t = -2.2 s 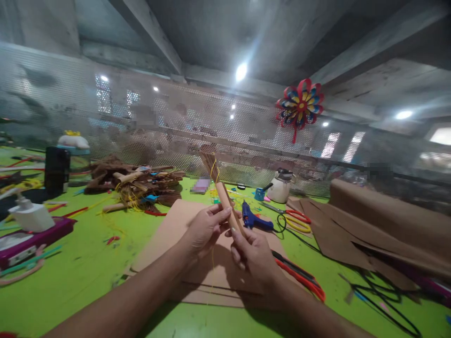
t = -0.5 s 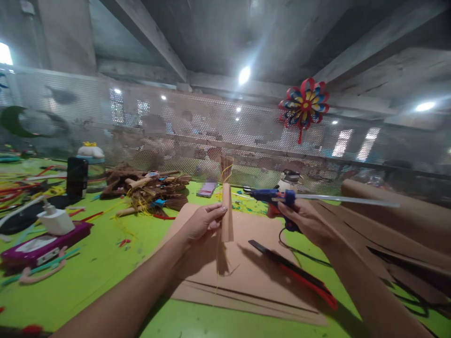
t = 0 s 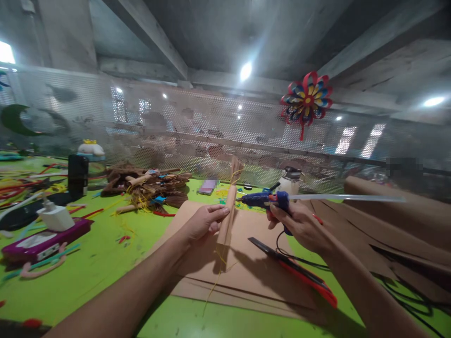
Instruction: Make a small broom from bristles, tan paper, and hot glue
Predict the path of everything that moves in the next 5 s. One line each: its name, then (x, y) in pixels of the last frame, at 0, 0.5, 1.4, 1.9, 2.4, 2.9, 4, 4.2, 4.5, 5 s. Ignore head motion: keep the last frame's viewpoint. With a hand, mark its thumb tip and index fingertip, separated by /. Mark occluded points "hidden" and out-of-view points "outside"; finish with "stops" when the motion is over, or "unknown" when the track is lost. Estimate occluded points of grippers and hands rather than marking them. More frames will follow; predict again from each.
right hand: (272, 207)/(271, 223) (271, 209)/(272, 223) (273, 205)/(277, 217) (273, 204)/(277, 215) (273, 208)/(274, 219) (274, 205)/(271, 209) (274, 205)/(275, 216) stops

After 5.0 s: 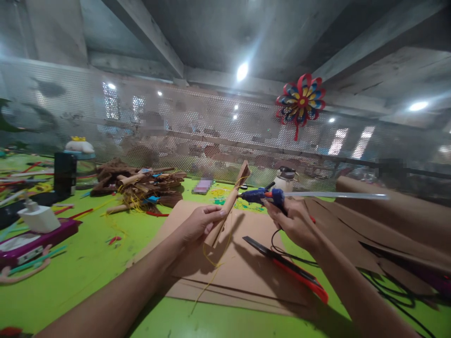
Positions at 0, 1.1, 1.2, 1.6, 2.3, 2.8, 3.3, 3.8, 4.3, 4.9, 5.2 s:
blue hot glue gun: (264, 198) (257, 216) (257, 215) (257, 207) (254, 218) (256, 214) (253, 222) (253, 226) (254, 222) stops
right hand: (266, 204)/(269, 214) (259, 225)/(265, 234) (259, 222)/(265, 234) (259, 214)/(262, 228) (258, 227)/(262, 234) (259, 224)/(261, 229) (258, 232)/(261, 238) (256, 236)/(263, 245) (257, 231)/(262, 239) (261, 233)/(265, 240) (260, 231)/(264, 236)

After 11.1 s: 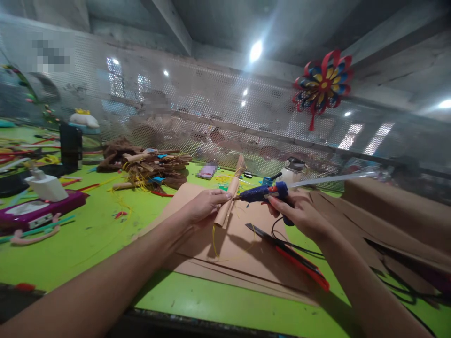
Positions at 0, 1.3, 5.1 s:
small broom with tan paper handle and yellow tie: hidden (233, 189) (221, 184)
blue hot glue gun: (268, 193) (270, 191) (270, 205)
right hand: (270, 199)/(276, 216) (274, 198)/(283, 213) (272, 213)/(269, 206)

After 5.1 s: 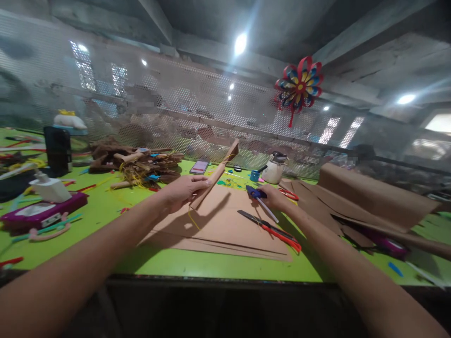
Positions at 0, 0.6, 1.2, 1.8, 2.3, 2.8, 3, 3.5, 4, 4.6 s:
small broom with tan paper handle and yellow tie: (214, 177) (210, 212) (225, 227) (224, 225) (223, 228) (217, 227) (216, 227) (214, 227) (215, 227) (221, 226)
left hand: (214, 186)/(215, 185) (207, 216)/(209, 221) (214, 227)/(216, 231) (216, 225)/(217, 228) (218, 226)/(212, 234) (215, 227)/(207, 234) (214, 227)/(207, 233) (197, 223)/(192, 233) (196, 223)/(192, 232) (201, 223)/(198, 229)
right hand: (258, 200)/(255, 195) (234, 199)/(230, 196) (234, 227)/(232, 231) (231, 228)/(235, 233) (232, 231)/(233, 236) (227, 233)/(228, 238) (225, 233)/(224, 238) (225, 233)/(225, 237) (225, 231)/(226, 236) (229, 226)/(234, 234)

